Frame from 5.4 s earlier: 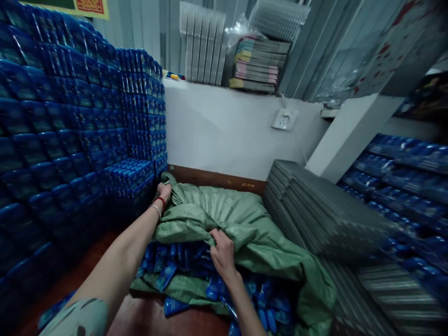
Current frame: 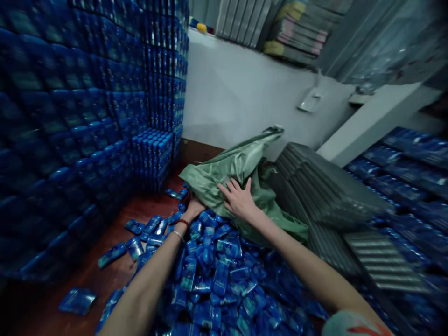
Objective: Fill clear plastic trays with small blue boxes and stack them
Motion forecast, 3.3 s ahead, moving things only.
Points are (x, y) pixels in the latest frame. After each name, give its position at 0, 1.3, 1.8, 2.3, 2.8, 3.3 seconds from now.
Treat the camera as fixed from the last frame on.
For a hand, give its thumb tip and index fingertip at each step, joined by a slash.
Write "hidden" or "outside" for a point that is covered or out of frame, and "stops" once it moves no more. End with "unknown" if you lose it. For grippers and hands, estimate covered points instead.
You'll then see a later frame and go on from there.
green woven sack: (238, 182) (261, 177) stops
left hand: (207, 204)/(206, 186) outside outside/(184, 297) (120, 333)/(102, 303) (46, 333)/(20, 315) outside
right hand: (226, 194)/(221, 181) outside outside/(223, 329) outside outside outside

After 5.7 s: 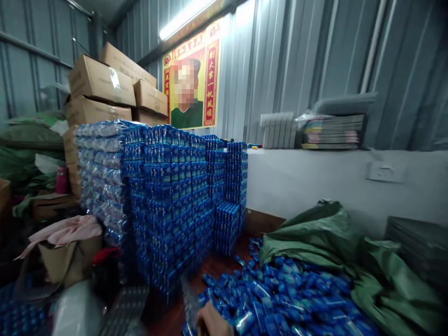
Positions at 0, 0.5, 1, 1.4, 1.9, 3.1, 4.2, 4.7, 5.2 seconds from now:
stack of clear plastic trays: (190, 301) (170, 330) outside outside outside outside hidden (130, 311) (130, 311)
clear plastic tray: hidden hidden hidden (196, 294) (202, 287) stops

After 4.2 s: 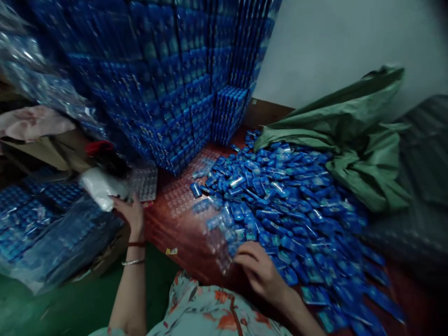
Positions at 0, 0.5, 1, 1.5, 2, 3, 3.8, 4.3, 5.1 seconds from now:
clear plastic tray: (221, 239) (222, 265) (218, 250) stops
small blue box: hidden (214, 220) (214, 219) (208, 224) (210, 237) (222, 226) stops
small blue box: hidden hidden hidden hidden (203, 205) (207, 204) (205, 239) (214, 236) (217, 232)
small blue box: hidden hidden hidden hidden hidden (255, 220) (227, 245) (226, 243) (227, 238)
right hand: (244, 262)/(233, 263) (244, 270)/(231, 265) (226, 225)/(223, 219) (230, 247)/(224, 236) (229, 248)/(220, 240) (244, 229)/(243, 218) (229, 260)/(221, 253) (228, 260)/(221, 253) (242, 238)/(229, 228)

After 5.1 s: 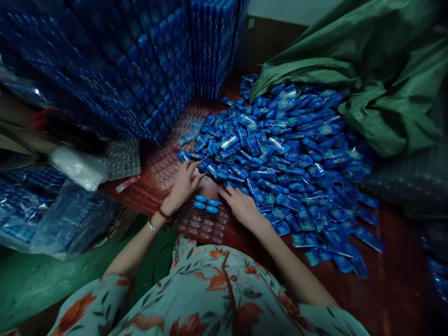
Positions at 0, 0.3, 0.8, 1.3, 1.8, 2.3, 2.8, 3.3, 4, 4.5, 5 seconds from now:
small blue box: hidden (200, 164) (183, 209) (199, 214) (201, 208) (200, 205) stops
small blue box: hidden (235, 195) (210, 214) (209, 212) (214, 210) stops
small blue box: hidden hidden (199, 173) (199, 173) (199, 173) (200, 173) (175, 200) (198, 215) (200, 210) (204, 212) (204, 212)
small blue box: hidden hidden hidden hidden hidden hidden (219, 222) (211, 216) (209, 210) (217, 215) (217, 215)
small blue box: hidden hidden hidden hidden hidden hidden (207, 173) (207, 173) (207, 173) (207, 172) (173, 220)
small blue box: hidden hidden hidden hidden hidden hidden (218, 172) (218, 172) (218, 172) (216, 173) (229, 224)
left hand: (202, 177)/(202, 164) (203, 167)/(209, 162) (177, 215)/(181, 209) (194, 222)/(202, 212) (201, 218)/(208, 213) (204, 177)/(208, 170) (176, 204)/(178, 195) (191, 222)/(203, 215) (195, 217)/(204, 212) (207, 177)/(212, 169) (172, 225)/(170, 214)
right hand: (234, 201)/(221, 193) (238, 203)/(235, 196) (217, 220)/(209, 216) (217, 215)/(207, 212) (214, 217)/(206, 211) (244, 194)/(234, 186) (227, 228)/(221, 221) (218, 221)/(213, 219) (211, 220)/(208, 220) (222, 175)/(211, 170) (236, 227)/(233, 216)

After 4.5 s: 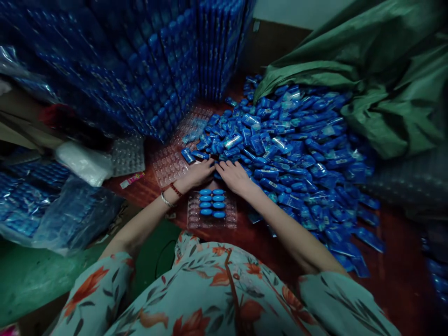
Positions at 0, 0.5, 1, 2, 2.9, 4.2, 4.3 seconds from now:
small blue box: (211, 169) (179, 214) (206, 217) (212, 211) stops
small blue box: (221, 170) (234, 219) (220, 221) (224, 215) stops
small blue box: hidden hidden hidden hidden (197, 169) (210, 223) (208, 221)
small blue box: hidden hidden hidden hidden (248, 219) (227, 226) (225, 223)
left hand: (211, 174)/(216, 167) (177, 220)/(176, 208) (202, 225)/(211, 217) (222, 170)/(220, 159) (202, 175)/(201, 163) (210, 237)/(218, 223) (211, 237)/(217, 223)
right hand: (226, 172)/(215, 167) (240, 223)/(238, 212) (220, 226)/(217, 225) (232, 175)/(228, 172) (248, 217)/(248, 206) (228, 229)/(217, 224) (227, 231)/(218, 222)

